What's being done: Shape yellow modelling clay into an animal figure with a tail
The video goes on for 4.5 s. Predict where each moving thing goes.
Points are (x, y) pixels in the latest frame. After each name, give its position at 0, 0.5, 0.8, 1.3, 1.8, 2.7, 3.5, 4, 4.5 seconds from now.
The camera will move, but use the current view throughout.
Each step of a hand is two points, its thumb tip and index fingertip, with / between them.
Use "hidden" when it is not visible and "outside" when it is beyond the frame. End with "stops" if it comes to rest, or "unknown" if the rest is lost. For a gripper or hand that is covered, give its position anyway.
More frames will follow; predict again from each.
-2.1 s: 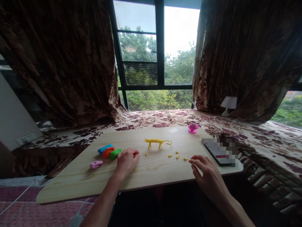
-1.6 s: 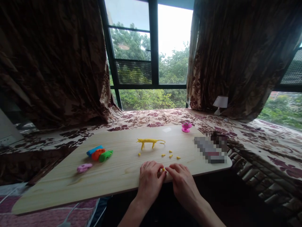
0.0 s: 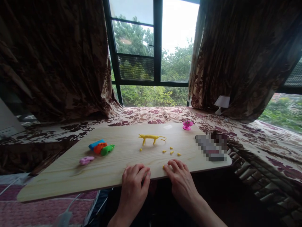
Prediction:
small yellow clay piece: (163, 166) (163, 166) (164, 169) (164, 167) (165, 165) (165, 165) (162, 154) stops
small yellow clay piece: (141, 149) (141, 149) (141, 149) (141, 149) (141, 149) (141, 149) hidden hidden (169, 165)
left hand: (149, 175)/(152, 171) (149, 175)/(152, 171) (149, 176)/(152, 172) (150, 174)/(152, 170) (163, 166)/(166, 164) (163, 166)/(166, 165) (158, 154)/(161, 152) (142, 149)/(144, 151) (168, 167)/(171, 167)
right hand: (172, 175)/(163, 166) (172, 173)/(164, 164) (174, 178)/(165, 166) (174, 175)/(165, 165) (174, 174)/(165, 166) (173, 172)/(165, 166) (185, 173)/(176, 166) (185, 175)/(176, 168) (179, 175)/(170, 167)

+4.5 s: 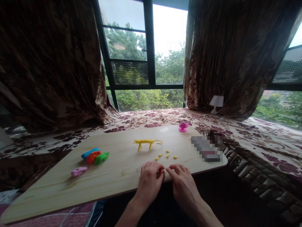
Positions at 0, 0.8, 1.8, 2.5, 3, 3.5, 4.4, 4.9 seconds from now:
small yellow clay piece: (165, 170) (162, 175) (160, 172) (161, 174) (160, 173) (159, 171) (170, 176) (171, 173)
left hand: (163, 172)/(166, 172) (141, 180)/(142, 174) (141, 181)/(142, 175) (140, 181)/(142, 175) (141, 181)/(143, 175) (141, 181)/(143, 175) (167, 181)/(169, 177) (170, 174)/(173, 175)
right hand: (175, 179)/(165, 171) (172, 180)/(161, 173) (168, 178)/(160, 170) (172, 182)/(161, 173) (169, 180)/(160, 172) (168, 178)/(160, 170) (179, 182)/(169, 175) (179, 179)/(169, 171)

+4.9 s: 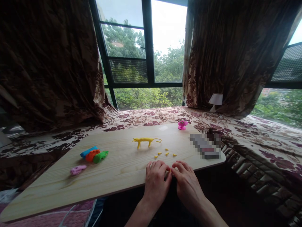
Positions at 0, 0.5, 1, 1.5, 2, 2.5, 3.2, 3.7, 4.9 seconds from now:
small yellow clay piece: (170, 170) (165, 170) (163, 169) (163, 169) (162, 168) (162, 168) (164, 167) (150, 160) (148, 162)
left hand: (169, 172)/(171, 172) (162, 170)/(166, 170) (158, 171)/(162, 168) (160, 171)/(164, 170) (155, 173)/(159, 169) (155, 173)/(159, 170) (161, 167)/(164, 166) (147, 161)/(149, 161) (134, 147)/(135, 144)
right hand: (178, 176)/(168, 169) (176, 178)/(165, 171) (173, 178)/(165, 170) (173, 179)/(163, 170) (171, 177)/(162, 169) (171, 175)/(163, 167) (176, 169)/(166, 162) (174, 153)/(168, 150) (153, 162)/(149, 160)

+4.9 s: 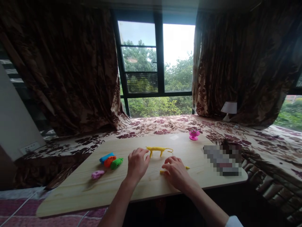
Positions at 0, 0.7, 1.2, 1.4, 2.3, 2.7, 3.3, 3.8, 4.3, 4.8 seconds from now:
yellow clay animal figure: (157, 149) (159, 149) (156, 166) (158, 179) (163, 184) (166, 184) (166, 186) stops
small yellow clay piece: (162, 172) (162, 171) (177, 187) (177, 191) (171, 194) hidden hidden hidden hidden hidden
left hand: (148, 155)/(149, 152) (159, 146)/(158, 142) (154, 168)/(160, 160) (156, 180)/(161, 170) (164, 189)/(163, 175) (164, 190)/(164, 177) (167, 195)/(165, 179) (170, 200)/(167, 181) stops
right hand: (167, 172)/(162, 170) (166, 170)/(164, 172) (184, 190)/(183, 187) (186, 196)/(181, 195) (181, 195)/(174, 198) (180, 195)/(173, 199) (181, 198)/(172, 194) (181, 197)/(174, 198) (181, 199)/(174, 189) (183, 195)/(177, 191)

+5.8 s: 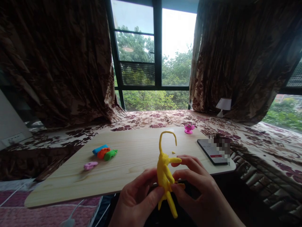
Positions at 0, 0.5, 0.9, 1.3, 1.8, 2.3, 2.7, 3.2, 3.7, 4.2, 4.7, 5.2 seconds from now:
yellow clay animal figure: (163, 176) (164, 176) (148, 173) (143, 164) (145, 166) (152, 170) (155, 171) (156, 171) (156, 171) stops
small yellow clay piece: (181, 159) (181, 159) (181, 159) (179, 159) (179, 155) (160, 175) hidden hidden hidden hidden hidden hidden
left hand: (166, 186)/(164, 170) (168, 186)/(165, 170) (150, 179)/(147, 167) (149, 171)/(144, 162) (148, 173)/(144, 163) (156, 178)/(149, 167) (159, 181)/(152, 169) (159, 181)/(154, 168) (159, 182)/(154, 169) (160, 184)/(155, 170) stops
right hand: (177, 186)/(173, 183) (173, 184)/(170, 186) (193, 151)/(191, 151) (182, 158)/(180, 158) (184, 158)/(180, 155) (167, 180)/(160, 178) (166, 180)/(162, 181) (166, 180)/(159, 181) (168, 181)/(159, 174) (167, 182)/(163, 181) (168, 179)/(162, 179) (171, 182)/(166, 178)

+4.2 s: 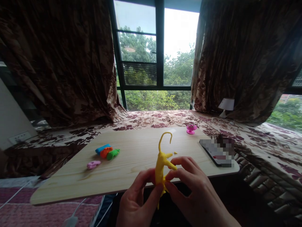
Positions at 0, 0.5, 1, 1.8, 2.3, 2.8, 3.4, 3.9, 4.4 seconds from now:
yellow clay animal figure: (159, 172) (161, 173) (161, 173) hidden hidden hidden (148, 147) (149, 149) (154, 170)
right hand: (170, 183)/(166, 181) (171, 180)/(165, 179) (174, 183)/(169, 178) (180, 186)/(173, 181) (174, 189)/(166, 187) (176, 188)/(169, 180) (192, 179)/(186, 170) (189, 174)/(183, 170) (180, 162)/(176, 160)

